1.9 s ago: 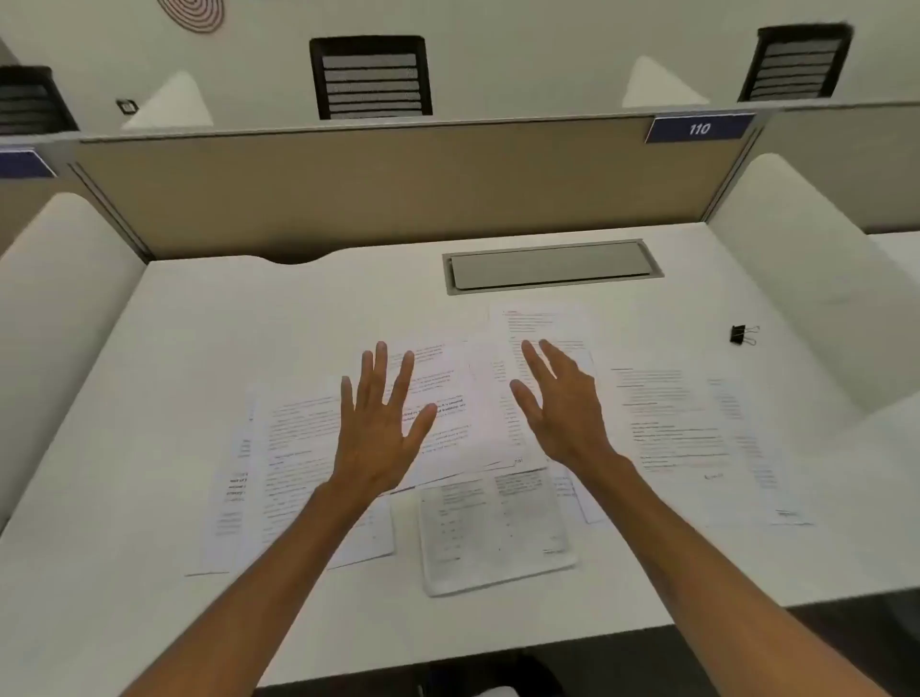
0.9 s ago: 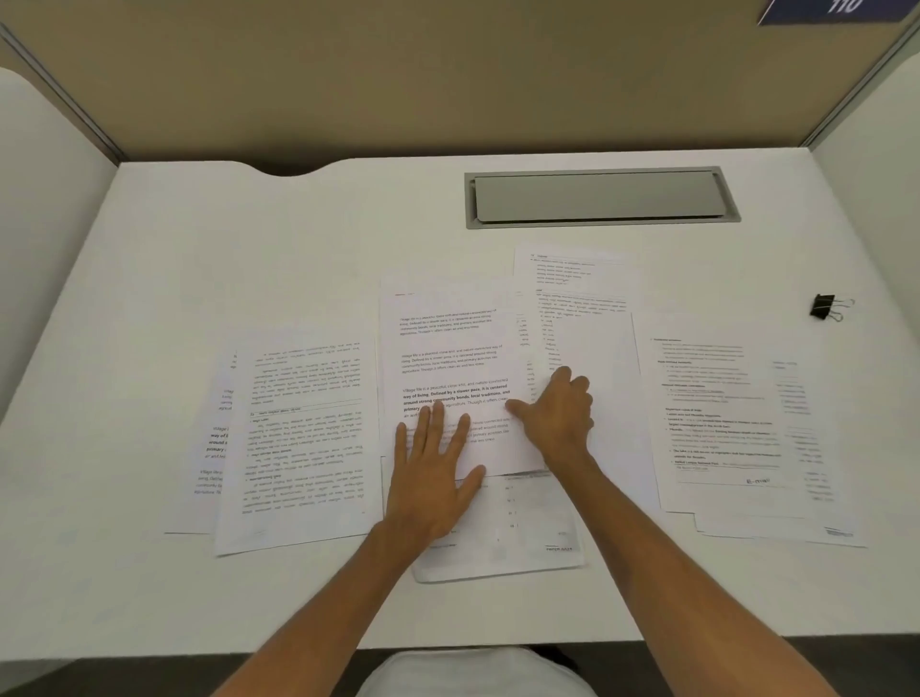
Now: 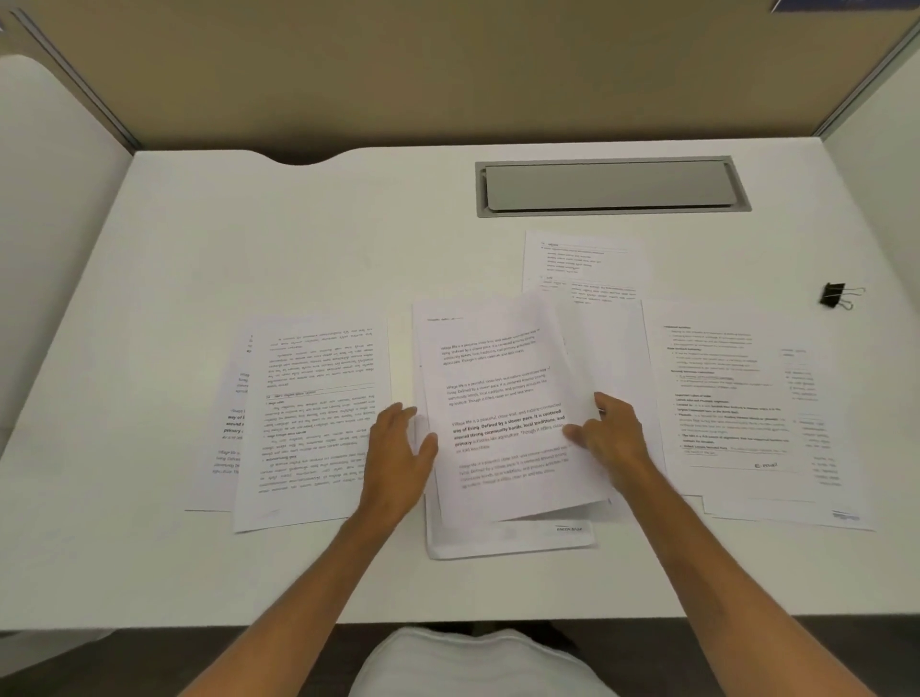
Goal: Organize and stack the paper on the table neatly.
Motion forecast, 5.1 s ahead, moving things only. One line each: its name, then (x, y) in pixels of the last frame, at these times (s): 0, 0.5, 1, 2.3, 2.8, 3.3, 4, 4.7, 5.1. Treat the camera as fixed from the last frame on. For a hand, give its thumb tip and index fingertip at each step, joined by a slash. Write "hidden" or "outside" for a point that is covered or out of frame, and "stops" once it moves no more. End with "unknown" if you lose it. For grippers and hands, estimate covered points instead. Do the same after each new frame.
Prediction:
stack of printed paper: (503, 405) (505, 430) (503, 431) (489, 349) (483, 344) (449, 344) (308, 414) stops
left hand: (432, 435)/(411, 408) (458, 457)/(417, 435) (447, 456)/(418, 439) (416, 387)/(393, 358) (404, 390)/(402, 375) (367, 397)/(370, 394) (237, 434)/(234, 426) (246, 431)/(235, 415) (246, 422)/(238, 415)
right hand: (567, 429)/(588, 404) (555, 456)/(588, 438) (551, 455)/(551, 432) (538, 387)/(555, 344) (532, 386)/(539, 344) (509, 376)/(512, 335) (360, 415)/(373, 406) (350, 413)/(386, 400) (349, 420)/(375, 400)

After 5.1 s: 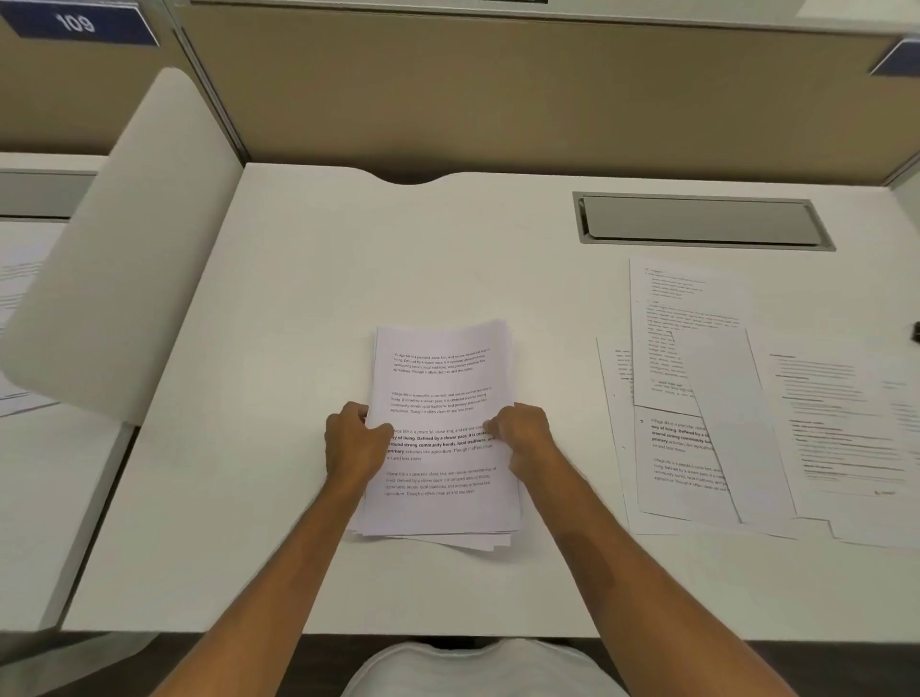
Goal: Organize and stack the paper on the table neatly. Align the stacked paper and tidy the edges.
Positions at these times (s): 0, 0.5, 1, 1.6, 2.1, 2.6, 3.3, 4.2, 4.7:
stack of printed paper: (440, 427) (476, 346) (510, 343) (520, 347) (525, 344) (635, 373) (841, 427) (864, 433) (875, 430)
left hand: (388, 427)/(377, 421) (402, 373)/(411, 350) (465, 369)/(438, 330) (463, 382)/(457, 357) (471, 383)/(461, 368) (577, 389)/(570, 375) (798, 431)/(781, 410) (817, 437)/(815, 423) (815, 428)/(799, 405)
right hand: (485, 430)/(499, 412) (536, 381)/(540, 350) (548, 381)/(566, 340) (562, 392)/(568, 356) (585, 394)/(589, 358) (698, 420)/(700, 387) (908, 439)/(905, 437) (905, 441)/outside outside

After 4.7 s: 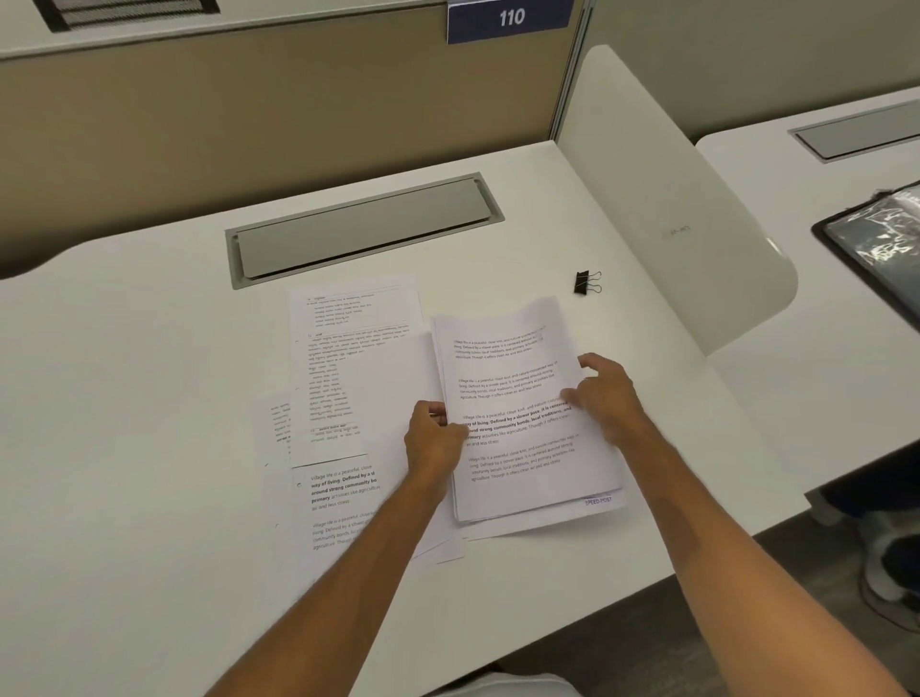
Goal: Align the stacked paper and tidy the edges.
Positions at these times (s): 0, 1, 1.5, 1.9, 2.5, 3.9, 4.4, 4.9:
stack of printed paper: (520, 411) (520, 383) (487, 351) (405, 416) (396, 436) (354, 357) (358, 336) (363, 455)
blank white sheet: (395, 402) (385, 434) (375, 503) hidden hidden hidden hidden hidden
left hand: (464, 430)/(449, 410) (409, 443)/(377, 397) (340, 382)/(386, 389) (334, 435)/(347, 428) (350, 471)/(339, 469) (298, 366)/(286, 364) (307, 343)/(292, 327) (305, 468)/(294, 448)
right hand: (561, 395)/(567, 371) (566, 382)/(567, 352) (546, 349)/(544, 308) (458, 402)/(459, 372) (442, 420)/(460, 393) (408, 346)/(419, 331) (417, 327)/(415, 314) (424, 435)/(430, 430)

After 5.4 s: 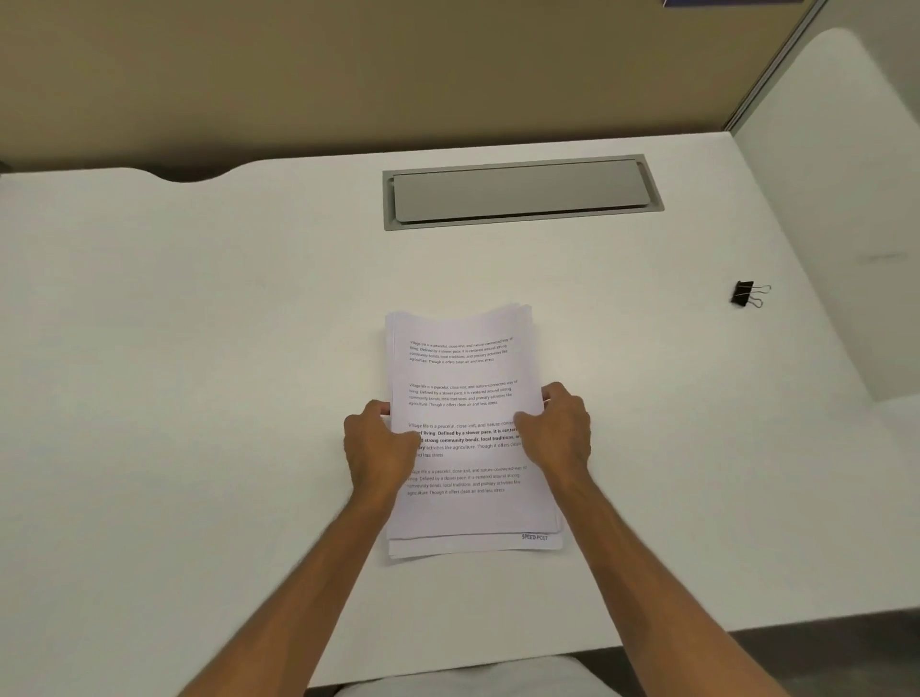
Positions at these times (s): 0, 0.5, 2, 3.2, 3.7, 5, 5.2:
stack of printed paper: (467, 428) (462, 438) (420, 345) (424, 318) (434, 319) stops
left hand: (418, 436)/(401, 417) (415, 429)/(403, 432) (292, 282)/(302, 290) (346, 311)/(344, 305) (361, 336)/(346, 330) (313, 245)/(321, 265) (350, 308)/(332, 299)
right hand: (520, 417)/(535, 404) (513, 416)/(518, 411) (515, 249)/(527, 286) (472, 312)/(482, 284) (494, 328)/(492, 292) (526, 220)/(520, 248) (500, 281)/(516, 252)

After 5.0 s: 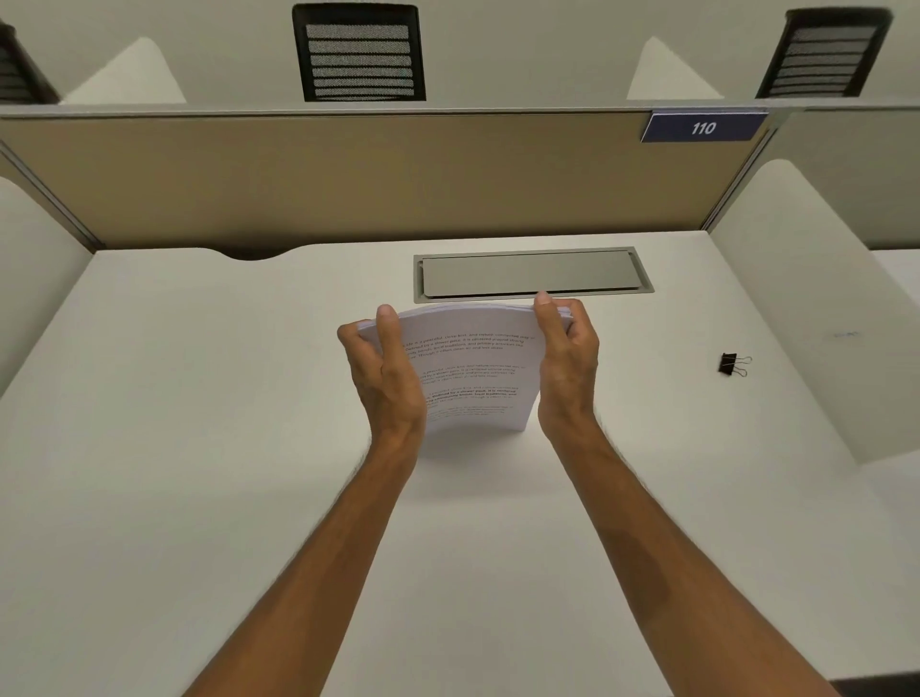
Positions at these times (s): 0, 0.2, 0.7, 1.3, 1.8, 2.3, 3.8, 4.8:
stack of printed paper: (467, 368) (467, 368) (464, 374) (463, 385) (464, 393) (469, 386) (464, 395) (477, 483)
left hand: (382, 312)/(383, 327) (402, 361)/(387, 354) (370, 384)/(379, 382) (383, 414)/(384, 400) (381, 390)/(379, 387) (388, 325)/(388, 342) (380, 399)/(376, 388) (392, 410)/(397, 412)
right hand: (542, 298)/(537, 318) (520, 343)/(533, 321) (554, 361)/(541, 338) (551, 395)/(534, 371) (533, 363)/(541, 344) (546, 315)/(536, 337) (555, 383)/(543, 365) (555, 440)/(542, 426)

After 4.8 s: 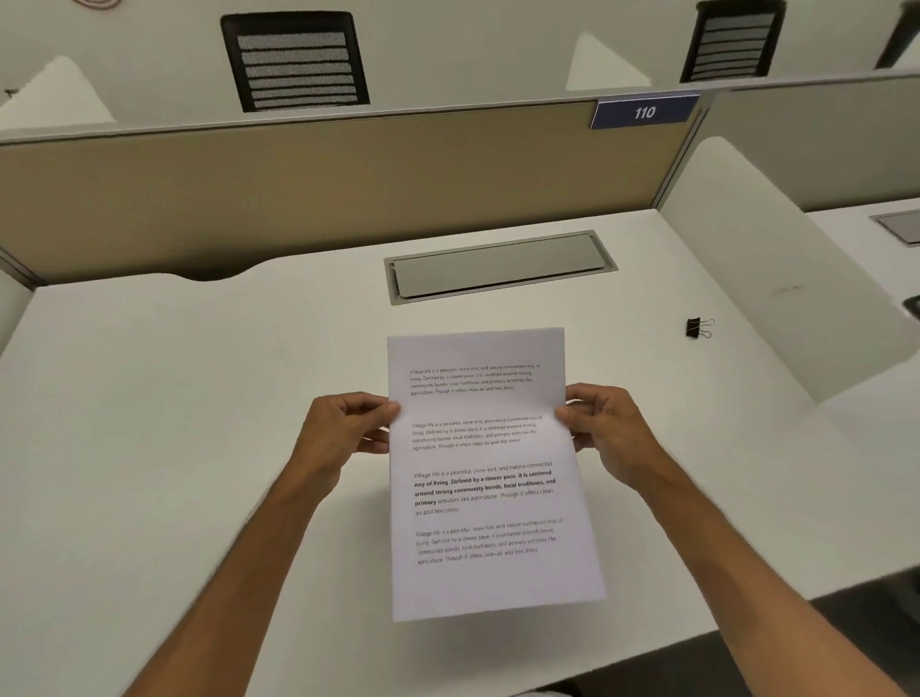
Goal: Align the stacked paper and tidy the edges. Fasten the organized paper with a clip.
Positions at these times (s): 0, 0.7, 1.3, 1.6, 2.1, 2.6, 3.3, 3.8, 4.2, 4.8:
stack of printed paper: (489, 467) (600, 446) (626, 429) (628, 429) (629, 430) (637, 424) (643, 423) (642, 425) (639, 421) (625, 390)
black binder clip: (694, 328) (694, 328) (694, 328) (694, 328) (691, 329) (635, 305) (592, 330) (580, 335) (571, 337) (535, 321)
left hand: (396, 408)/(400, 410) (516, 356)/(514, 358) (561, 353)/(554, 350) (560, 357)/(558, 351) (564, 356)/(559, 352) (571, 352)/(573, 345) (579, 347)/(582, 340) (577, 348)/(574, 343) (573, 349)/(568, 344) (543, 335)/(537, 334)
right hand: (556, 415)/(543, 404) (656, 404)/(643, 397) (694, 379)/(692, 377) (717, 308)/(730, 315) (708, 322)/(713, 326) (653, 302)/(660, 295) (611, 317)/(605, 306) (597, 326)/(590, 309) (641, 300)/(654, 264) (690, 410)/(676, 400)

